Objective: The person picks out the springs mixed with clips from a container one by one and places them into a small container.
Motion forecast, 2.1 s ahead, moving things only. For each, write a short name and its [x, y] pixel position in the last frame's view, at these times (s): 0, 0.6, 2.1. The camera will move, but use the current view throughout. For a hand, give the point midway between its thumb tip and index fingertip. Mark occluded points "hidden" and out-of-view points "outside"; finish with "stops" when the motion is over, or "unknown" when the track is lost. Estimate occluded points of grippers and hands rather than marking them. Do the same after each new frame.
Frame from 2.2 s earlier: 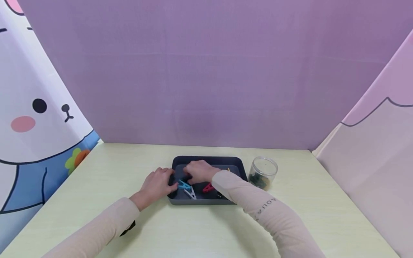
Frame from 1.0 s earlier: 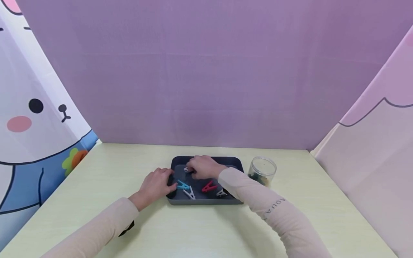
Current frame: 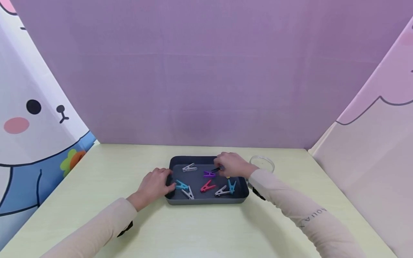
small black spring: [216, 170] [237, 162] hidden
right hand: [217, 172] [237, 164] unknown

